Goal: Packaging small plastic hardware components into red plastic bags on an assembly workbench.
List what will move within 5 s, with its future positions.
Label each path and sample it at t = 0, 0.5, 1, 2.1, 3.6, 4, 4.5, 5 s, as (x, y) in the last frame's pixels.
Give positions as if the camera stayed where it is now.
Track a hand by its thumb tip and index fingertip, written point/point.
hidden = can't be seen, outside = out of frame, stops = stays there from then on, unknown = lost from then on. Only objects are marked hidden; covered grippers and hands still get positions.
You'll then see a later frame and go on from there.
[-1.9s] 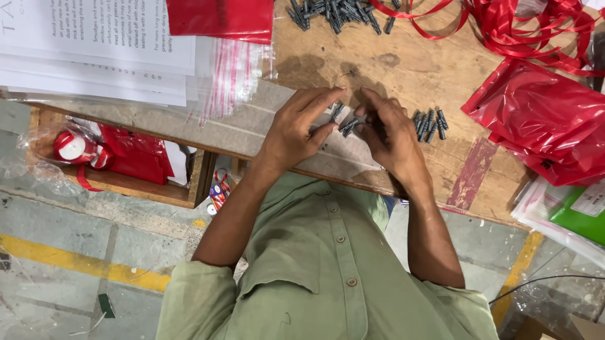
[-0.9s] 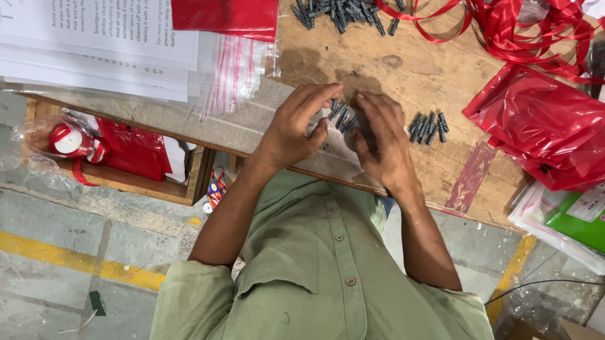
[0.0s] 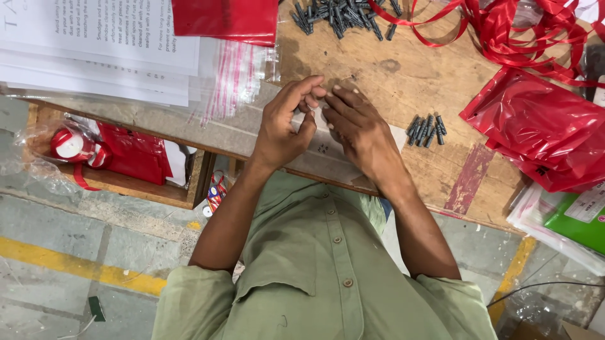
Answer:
small red plastic bag: (225, 19) (225, 19) (225, 19) (225, 19) (284, 18) (331, 105) (341, 111) (339, 111)
bunch of grey plastic wall plugs: (426, 130) (426, 130) (426, 130) (429, 126) (438, 135) stops
left hand: (308, 116)/(320, 76) (317, 112)/(329, 74) (313, 114)/(325, 77) (317, 116)/(330, 81) (288, 82)/(280, 66) (352, 152)/(346, 127) (355, 147)/(346, 126) (338, 126)/(335, 118)
right hand: (336, 131)/(325, 109) (369, 151)/(375, 134) (397, 54)/(401, 30) (388, 158)/(396, 137) (404, 135)/(405, 119) (362, 118)/(360, 127) (353, 129)/(349, 122) (350, 129)/(372, 97)

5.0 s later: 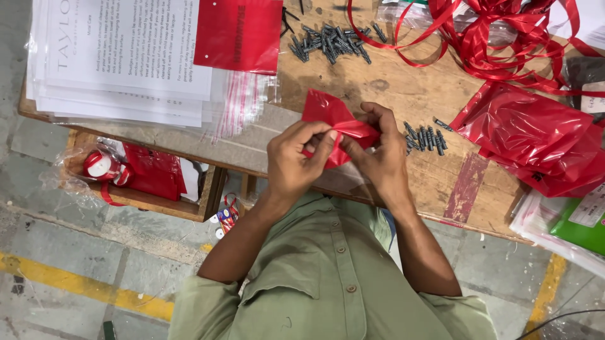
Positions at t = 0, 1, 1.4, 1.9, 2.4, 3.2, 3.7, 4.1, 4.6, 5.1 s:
small red plastic bag: (336, 123) (334, 139) (334, 142) (348, 143) (374, 143) (371, 147) stops
bunch of grey plastic wall plugs: (425, 139) (417, 137) (406, 129) (407, 127) (457, 143) (417, 123) (410, 132) (401, 137) (395, 139) (371, 149)
left hand: (333, 133)/(329, 126) (338, 161)/(321, 94) (341, 163)/(322, 96) (353, 164)/(338, 97) (388, 178)/(367, 95) (382, 191)/(374, 103) (369, 171)/(365, 97) stops
right hand: (347, 138)/(364, 108) (389, 157)/(447, 118) (390, 148)/(391, 120) (403, 134)/(405, 120) (488, 127)/(466, 123) (450, 99)/(424, 109) (447, 108)/(419, 109) (437, 111)/(415, 115) (434, 111)/(412, 125) (433, 116)/(405, 117)

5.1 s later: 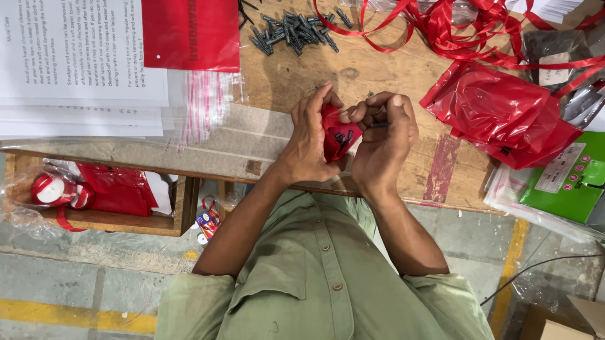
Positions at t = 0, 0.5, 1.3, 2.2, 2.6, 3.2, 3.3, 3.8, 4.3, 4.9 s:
small red plastic bag: (340, 134) (340, 133) (339, 132) (341, 133) (341, 133) (339, 134) (341, 134) (407, 99) (509, 64) (456, 92)
left hand: (342, 159)/(329, 83) (344, 159)/(328, 84) (346, 153)/(323, 84) (351, 163)/(328, 85) (354, 167)/(331, 86) (347, 163)/(333, 90) (349, 163)/(335, 90) (363, 181)/(326, 89) (358, 178)/(327, 98) (305, 147)/(296, 116)
right hand: (401, 99)/(374, 103) (405, 100)/(370, 91) (375, 144)/(375, 134) (366, 115)/(364, 102) (373, 143)/(367, 128) (368, 143)/(351, 119) (366, 151)/(351, 125) (422, 130)/(424, 116) (510, 97)/(525, 83) (524, 141)/(529, 131)

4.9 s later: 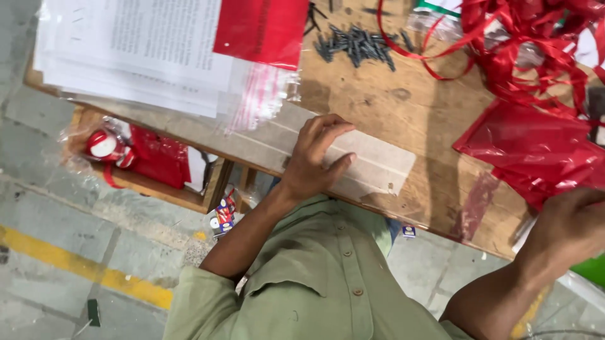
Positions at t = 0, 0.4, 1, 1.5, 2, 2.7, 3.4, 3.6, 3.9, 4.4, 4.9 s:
small red plastic bag: (262, 28) (254, 25) (256, 28) (240, 30) (255, 53) stops
bunch of grey plastic wall plugs: hidden hidden hidden (357, 49) (377, 126) (414, 153) (404, 167) (403, 169) (404, 167) stops
left hand: (352, 159)/(352, 128) (289, 70)/(274, 47) (253, 55)/(244, 51) (270, 63)/(237, 36) (309, 101)/(274, 51) (369, 147)/(374, 127) (364, 153)/(371, 134) (359, 152)/(370, 134) (355, 147)/(366, 136) (374, 169)/(372, 157) (378, 178)/(387, 152)
right hand: (574, 200)/(580, 191) (434, 152)/(430, 139) (389, 134)/(384, 122) (330, 81)/(338, 42) (377, 161)/(376, 134) (417, 163)/(418, 149) (405, 179)/(413, 155) (407, 179)/(409, 163) (426, 183)/(424, 160) (411, 177)/(413, 165) (406, 180)/(424, 150)

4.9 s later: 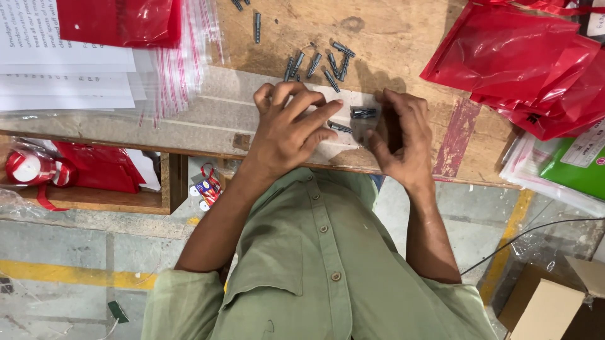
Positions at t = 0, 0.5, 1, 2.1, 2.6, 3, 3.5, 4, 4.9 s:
bunch of grey plastic wall plugs: (364, 113) (368, 130) hidden (389, 117) (389, 117) (389, 117) (389, 117) (382, 100) (392, 109)
left hand: (337, 138)/(340, 105) (320, 113)/(318, 98) (314, 114)/(319, 102) (314, 118)/(315, 104) (318, 118)/(319, 104) (321, 117)/(324, 104) (320, 118)/(323, 104) (318, 118)/(319, 105) (271, 97)/(272, 79)
right hand: (372, 130)/(385, 92) (365, 130)/(365, 115) (341, 88)/(331, 62) (363, 84)/(353, 54) (372, 69)/(368, 52) (405, 95)/(395, 77) (365, 95)/(338, 62) (395, 95)/(367, 79) (293, 105)/(312, 60)

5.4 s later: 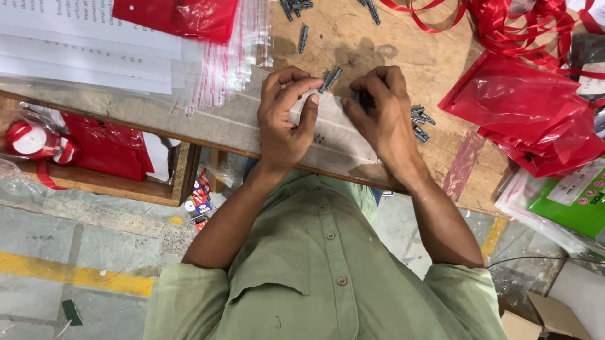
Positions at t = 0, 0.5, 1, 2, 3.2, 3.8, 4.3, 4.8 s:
small red plastic bag: (175, 17) (175, 17) (175, 17) (175, 17) (175, 17) outside outside (299, 39)
bunch of grey plastic wall plugs: (421, 122) (398, 107) (416, 120) hidden (367, 117) (404, 113) (412, 133) (434, 131)
left hand: (316, 96)/(318, 80) (318, 96)/(321, 82) (295, 90)/(296, 74) (293, 90)/(294, 76) (298, 92)/(299, 78) (230, 6)/outside (227, 22)/(200, 4) (295, 82)/(288, 81)
right hand: (347, 105)/(356, 88) (380, 116)/(388, 101) (328, 65)/(305, 40) (349, 101)/(327, 94) (350, 129)/(344, 106) (416, 129)/(417, 116) (389, 124)/(394, 112) (339, 112)/(335, 83)

